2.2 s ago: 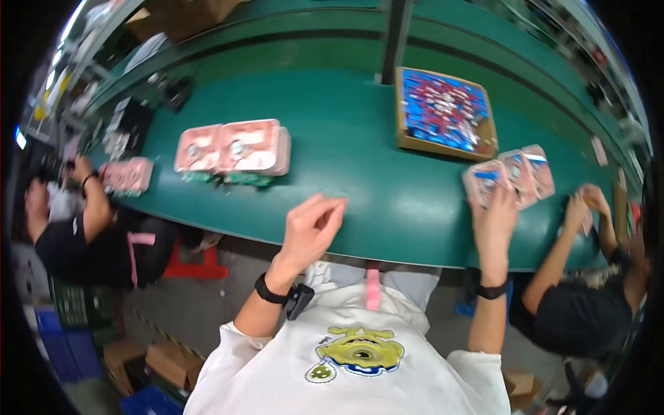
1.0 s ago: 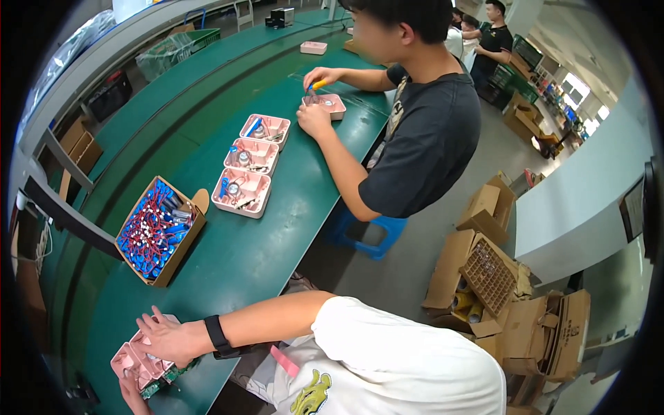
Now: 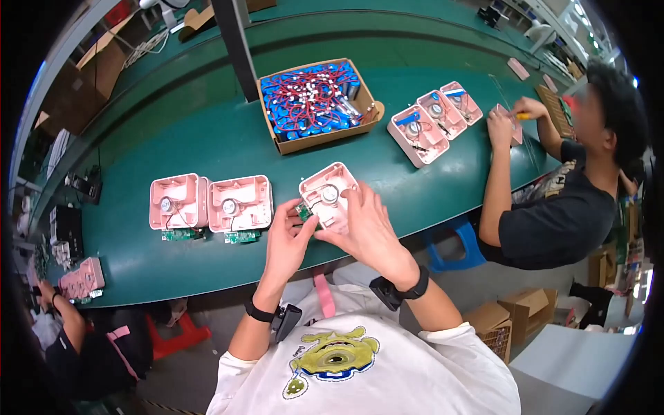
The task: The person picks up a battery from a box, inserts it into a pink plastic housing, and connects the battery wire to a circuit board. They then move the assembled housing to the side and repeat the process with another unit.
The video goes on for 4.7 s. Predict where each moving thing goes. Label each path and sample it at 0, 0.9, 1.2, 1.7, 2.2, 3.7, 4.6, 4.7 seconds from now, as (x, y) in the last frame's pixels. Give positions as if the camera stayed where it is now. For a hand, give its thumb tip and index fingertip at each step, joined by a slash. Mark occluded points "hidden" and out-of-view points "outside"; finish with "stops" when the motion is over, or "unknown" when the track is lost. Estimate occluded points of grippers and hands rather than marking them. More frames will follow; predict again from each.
pink plastic housing: (330, 195) (344, 206) stops
green circuit board: (304, 211) (315, 202) (316, 202) (319, 200) (322, 200) (332, 197) stops
left hand: (318, 219)/(303, 200) (322, 204)/(314, 193) (325, 203)/(316, 193) (327, 204)/(318, 193) (326, 200)/(323, 187) stops
right hand: (337, 221)/(354, 190) (340, 169)/(336, 167) (347, 173)/(345, 171) (340, 217)/(339, 213) (341, 198)/(338, 193) (348, 202)/(341, 195) stops

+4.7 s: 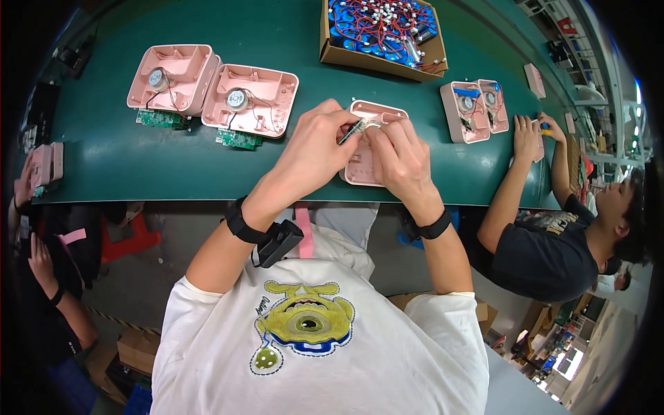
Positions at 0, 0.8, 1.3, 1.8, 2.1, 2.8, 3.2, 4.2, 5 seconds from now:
green circuit board: (350, 132) (349, 128) (346, 141) (338, 142) (339, 141) (343, 145) (336, 148) (336, 144) (334, 142)
left hand: (355, 137)/(354, 118) (359, 135)/(357, 130) (352, 141)/(352, 125) (349, 139)/(346, 125) (349, 140)/(347, 125) (350, 144)/(354, 129) (346, 145)/(349, 129) stops
right hand: (375, 142)/(372, 129) (373, 141)/(373, 134) (369, 134)/(373, 129) (365, 136)/(369, 131) (366, 136)/(371, 132) (371, 137)/(372, 133) (408, 103)/(409, 94) (453, 41)/(451, 24) (436, 76)/(430, 68)

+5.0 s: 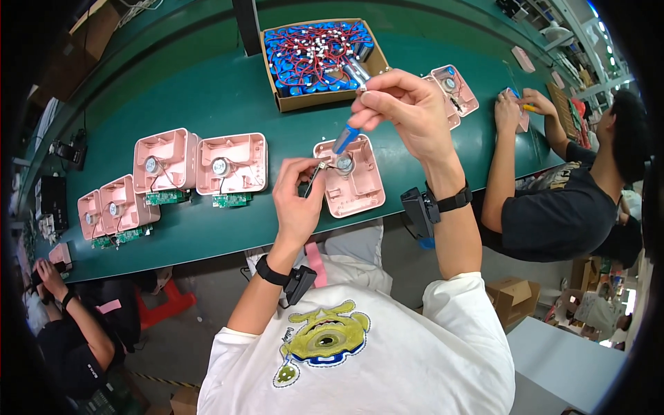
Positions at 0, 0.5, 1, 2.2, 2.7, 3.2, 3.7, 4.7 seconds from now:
pink plastic housing: (350, 175) (350, 175) (350, 175) (350, 175) (350, 175) (350, 175) (346, 169) (417, 101)
green circuit board: (313, 178) (313, 180) (315, 178) (318, 184) (314, 181) (314, 178) (338, 199) hidden
blue battery with wire: (345, 139) (342, 143) hidden hidden hidden (343, 154) (347, 155) (416, 81)
left hand: (322, 175)/(317, 163) (322, 175)/(316, 163) (323, 173)/(317, 162) (322, 173)/(320, 162) (321, 174)/(315, 166) (324, 175)/(314, 163) (339, 189)/(333, 180) (216, 209)/(212, 201)
right hand: (367, 93)/(360, 87) (351, 113)/(346, 112) (338, 158)/(338, 157) (336, 167)/(334, 164) (335, 171)/(335, 165) (339, 180)/(335, 165) (339, 202)/(372, 148) (409, 111)/(430, 86)

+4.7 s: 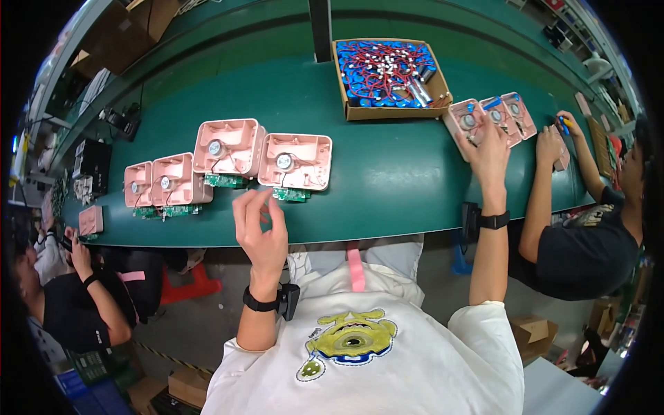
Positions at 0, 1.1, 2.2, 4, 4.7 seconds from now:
pink plastic housing: (469, 127) (484, 133) stops
green circuit board: (292, 194) (339, 170) stops
left hand: (273, 201)/(271, 192) (344, 177)/(335, 166) (348, 172)/(345, 159) stops
right hand: (461, 135)/(482, 114) (377, 140)/(365, 140) (360, 164)/(363, 160) (449, 79)/(448, 75) (441, 90)/(433, 74)

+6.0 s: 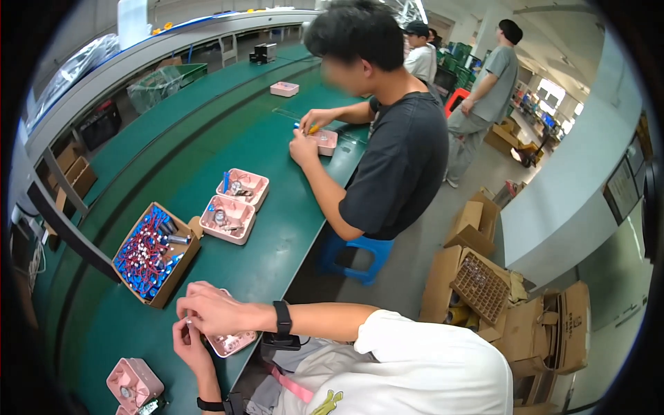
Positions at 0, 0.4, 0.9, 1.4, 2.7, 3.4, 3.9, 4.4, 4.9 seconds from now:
pink plastic housing: (228, 330) (228, 330) (228, 330) (225, 322) (228, 224) (229, 211) stops
stack of pink plastic housings: (133, 383) (133, 383) (133, 383) (133, 383) (133, 383) (137, 380) (159, 348) (192, 308) (189, 310)
green circuit board: (189, 323) (201, 315) (202, 327) (198, 323) hidden hidden hidden hidden hidden
green circuit board: (149, 407) (149, 407) (149, 407) (149, 407) (149, 407) (155, 404) (179, 369) (201, 336) (198, 341)
blue battery with wire: hidden hidden hidden hidden (212, 227) (204, 209) stops
left hand: (192, 323)/(190, 319) (204, 313)/(201, 311) (203, 320)/(196, 314) (203, 323)/(192, 313) (162, 400)/(160, 399) (120, 368)/(122, 380) (140, 335)/(137, 350) (168, 325)/(168, 318) (203, 339)/(183, 339)
right hand: (195, 321)/(188, 318) (205, 311)/(197, 301) (207, 309)/(202, 302) (205, 320)/(195, 300) (236, 243)/(219, 218) (183, 377)/(131, 342) (191, 358)/(146, 331) (219, 330)/(183, 288) (219, 318)/(199, 320)

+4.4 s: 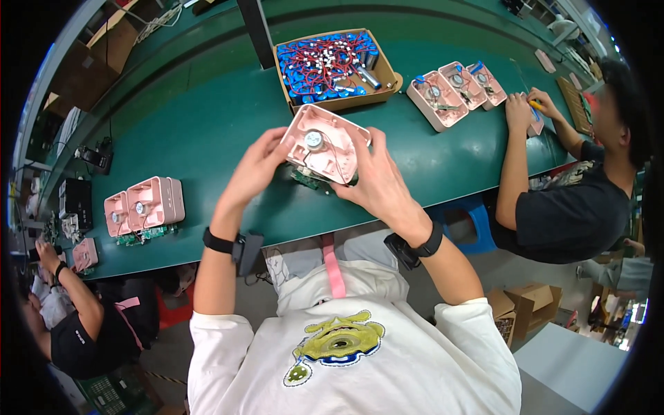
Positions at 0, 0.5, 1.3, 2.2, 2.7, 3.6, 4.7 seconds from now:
green circuit board: (309, 174) (302, 178) (288, 163) (303, 166) (309, 168) (282, 168) (280, 157)
left hand: (287, 141)/(290, 134) (315, 181)/(293, 165) (295, 163)/(286, 153) (304, 169)/(298, 158) (305, 172)/(300, 159) (291, 167)/(288, 158) (287, 155)/(285, 145)
right hand: (337, 185)/(344, 123) (354, 178)/(334, 164) (337, 121)/(332, 120) (316, 159)/(321, 158) (319, 159)/(322, 159) (352, 108)/(353, 99) (398, 46)/(391, 39)

